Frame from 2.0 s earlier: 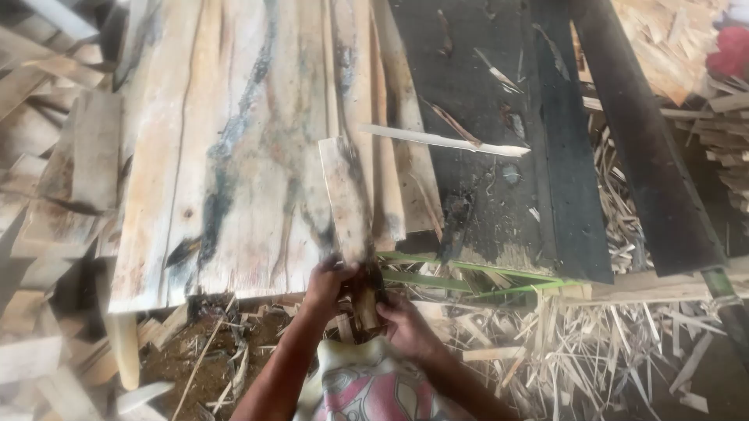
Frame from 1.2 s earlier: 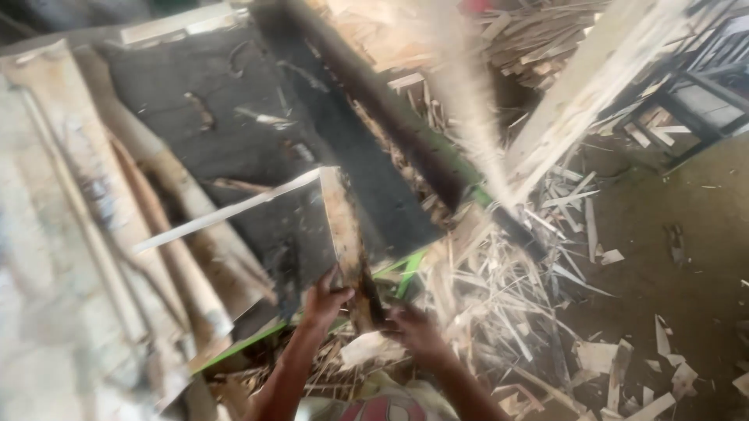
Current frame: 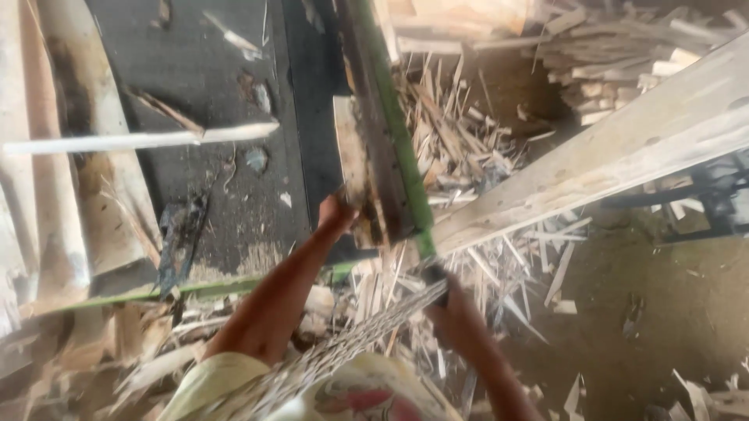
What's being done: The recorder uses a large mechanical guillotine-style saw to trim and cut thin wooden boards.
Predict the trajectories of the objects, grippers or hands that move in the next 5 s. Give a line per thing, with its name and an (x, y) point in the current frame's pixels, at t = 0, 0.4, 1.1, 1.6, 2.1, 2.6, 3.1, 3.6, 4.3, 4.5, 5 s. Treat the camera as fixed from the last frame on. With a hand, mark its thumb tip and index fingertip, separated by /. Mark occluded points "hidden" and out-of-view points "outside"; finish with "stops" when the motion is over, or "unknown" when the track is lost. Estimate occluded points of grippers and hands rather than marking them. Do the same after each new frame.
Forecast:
short veneer strip with dark end: (355, 170) (353, 167) (316, 178) (319, 227) (289, 233) (247, 225) (291, 292) outside hidden hidden hidden
green guillotine blade lever: (389, 129) (374, 137) (387, 137) (386, 51) stops
left hand: (354, 210)/(346, 179) (350, 210)/(347, 185) (324, 233)/(315, 212) (329, 270)/(328, 260) (296, 257)/(303, 250) (279, 252)/(283, 235) (222, 268)/(222, 262) outside outside outside outside
right hand: (429, 302)/(431, 270) (406, 306)/(411, 288) (424, 296)/(428, 276) (368, 293)/(363, 293) (412, 297)/(407, 298) (426, 313)/(421, 309) (380, 323)/(375, 317) outside (140, 368)/(151, 347) (126, 345)/(137, 328) (44, 316)/(61, 291)

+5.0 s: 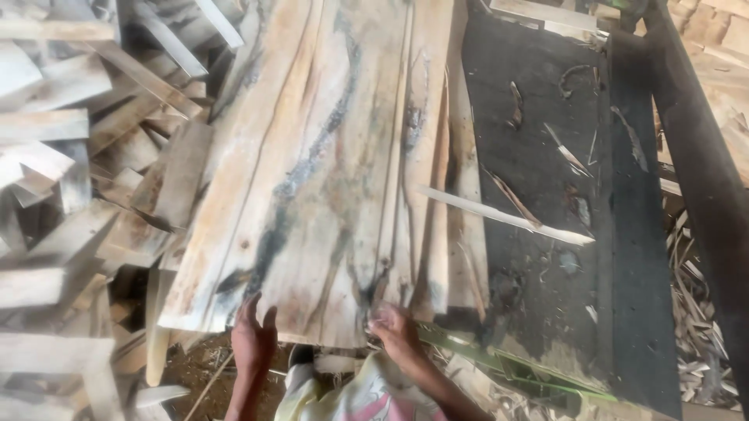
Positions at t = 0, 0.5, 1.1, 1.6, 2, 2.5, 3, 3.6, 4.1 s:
long greenish-stained veneer sheet: (345, 181) (345, 181) (345, 181) (345, 181) (345, 181) (345, 181) (345, 181) (337, 169) (326, 163)
narrow orange-tinted veneer strip: (234, 175) (234, 175) (234, 175) (234, 175) (225, 128) (165, 126) (185, 91) (144, 97) (144, 97)
veneer sheet with dark knots: hidden (258, 180) (258, 180) (258, 180) (246, 169) (161, 193) (227, 148) (218, 157) (218, 157)
left hand: (270, 307)/(256, 292) (279, 301)/(260, 267) (262, 273)/(239, 247) (231, 283)/(204, 256) (206, 273)/(195, 263) (150, 248)/(166, 240) (186, 255)/(195, 252) (262, 286)/(258, 278) (270, 261)/(267, 267)
right hand: (372, 322)/(378, 303) (365, 305)/(383, 297) (364, 281)/(384, 279) (369, 284)/(387, 274) (369, 278)/(387, 270) (371, 275)/(391, 266) (357, 259)/(379, 253) (350, 239)/(375, 235) (351, 239)/(367, 234)

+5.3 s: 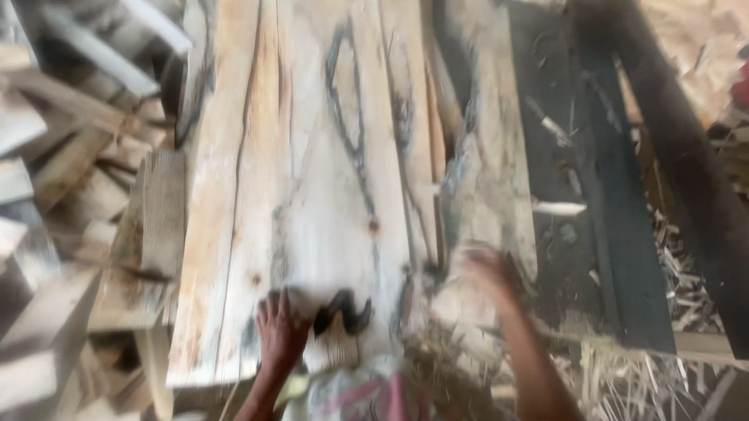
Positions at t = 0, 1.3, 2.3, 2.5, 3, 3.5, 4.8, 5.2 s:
long greenish-stained veneer sheet: (489, 170) (510, 167) stops
wide pale veneer sheet with oval hole: (339, 205) (331, 192) (431, 193) (417, 204) (462, 217) stops
narrow orange-tinted veneer strip: (213, 187) (202, 192) (285, 179) (311, 187) (328, 181) (389, 177) (443, 175) (414, 193)
veneer sheet with dark knots: (258, 210) (248, 219) (345, 203) (360, 209) (363, 213) (350, 193) (335, 169) (342, 166)
left hand: (308, 320)/(282, 288) (241, 317)/(190, 310) (303, 293)/(303, 301) (320, 320)/(309, 298) (311, 309)/(304, 302) (326, 297)/(323, 296) (280, 295)/(271, 276) (358, 328)/(356, 312)
right hand: (466, 260)/(466, 248) (391, 250)/(394, 241) (508, 260)/(512, 245) (465, 269)/(470, 264) (331, 299)/(361, 276) (420, 281)/(430, 254) (441, 292)/(453, 280) (386, 306)/(400, 295)

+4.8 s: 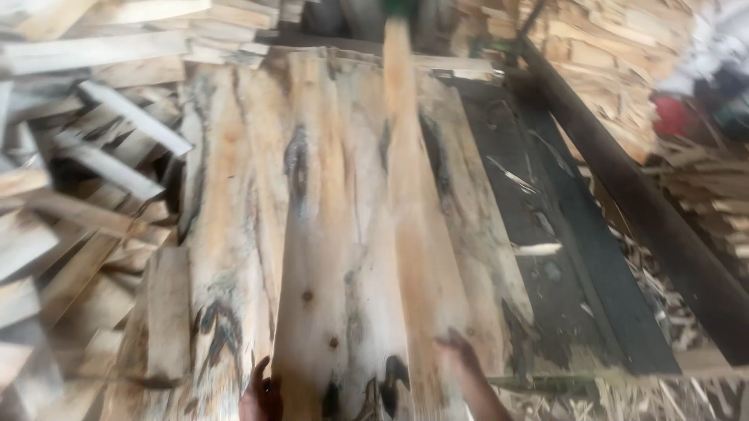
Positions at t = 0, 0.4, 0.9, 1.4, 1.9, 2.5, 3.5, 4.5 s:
green guillotine blade lever: (638, 193) (638, 193) (638, 193) (638, 193) (638, 193) (638, 193) (638, 193) (732, 207)
long greenish-stained veneer sheet: (480, 210) (480, 210) (480, 210) (476, 223) (695, 186) (577, 278) (572, 258) (578, 266)
narrow orange-tinted veneer strip: (415, 228) (391, 248) (384, 246) stops
left hand: (280, 378)/(268, 360) (366, 394)/(361, 378) (355, 407)/(328, 375) (386, 409)/(356, 375) (391, 388)/(360, 355) (550, 336)/(529, 335) (556, 367)/(539, 345) (585, 330)/(564, 311)
right hand: (439, 338)/(447, 325) (389, 363)/(401, 349) (500, 309)/(521, 300) (519, 260)/(517, 255) (735, 247)/(736, 233) (576, 372)/(573, 354) (693, 417)/(683, 407) outside

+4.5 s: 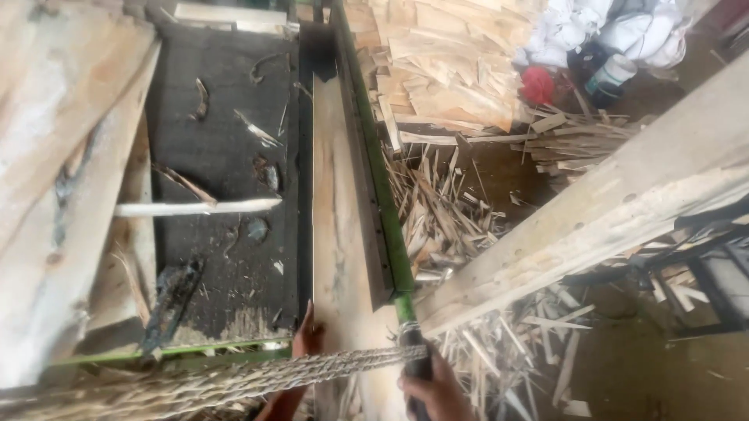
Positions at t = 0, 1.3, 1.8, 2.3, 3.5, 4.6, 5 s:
green guillotine blade lever: (374, 164) (366, 178) (369, 167) (358, 185) (365, 186) (392, 182) (392, 182)
long greenish-stained veneer sheet: (343, 240) (339, 218) (342, 205) (343, 227) (346, 226) (338, 231) (289, 200)
left hand: (320, 308)/(307, 288) (332, 298)/(320, 277) (338, 290)/(327, 270) (339, 293)/(324, 264) (346, 295)/(334, 267) (335, 318)/(337, 312) (320, 250)/(321, 254)
right hand: (398, 382)/(408, 340) (393, 387)/(399, 346) (394, 368)/(405, 338) (395, 368)/(401, 338) (406, 386)/(415, 362) (355, 398)/(349, 393) (390, 352)/(388, 347)

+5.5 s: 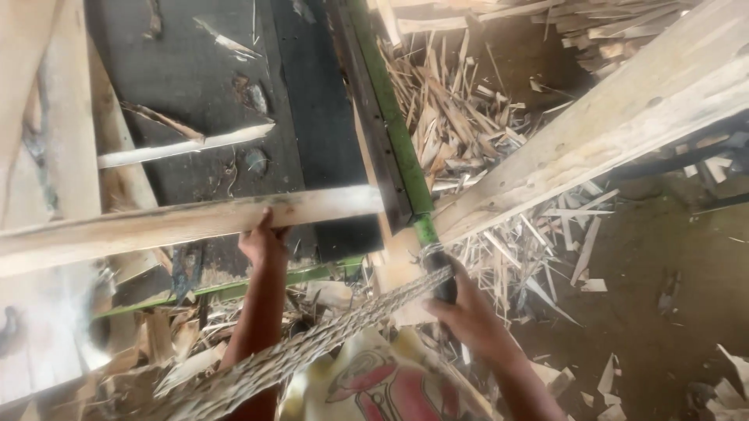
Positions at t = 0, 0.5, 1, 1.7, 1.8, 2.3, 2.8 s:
green guillotine blade lever: (384, 105) (378, 119) (373, 106) (369, 103) (376, 98) (367, 97) (368, 104)
long greenish-stained veneer sheet: (176, 225) (183, 224) (162, 178) (196, 244) (209, 228) (165, 227) (161, 195)
left hand: (265, 209)/(262, 210) (269, 201)/(265, 203) (254, 221)/(247, 217) (167, 273)/(172, 274) (209, 242)/(225, 242) (162, 241)/(156, 235) (144, 204)/(105, 216)
right hand: (426, 305)/(435, 258) (420, 308)/(433, 273) (418, 308)/(429, 282) (423, 307)/(436, 282) (432, 309)/(441, 284) (425, 308)/(439, 277) (423, 305)/(437, 276)

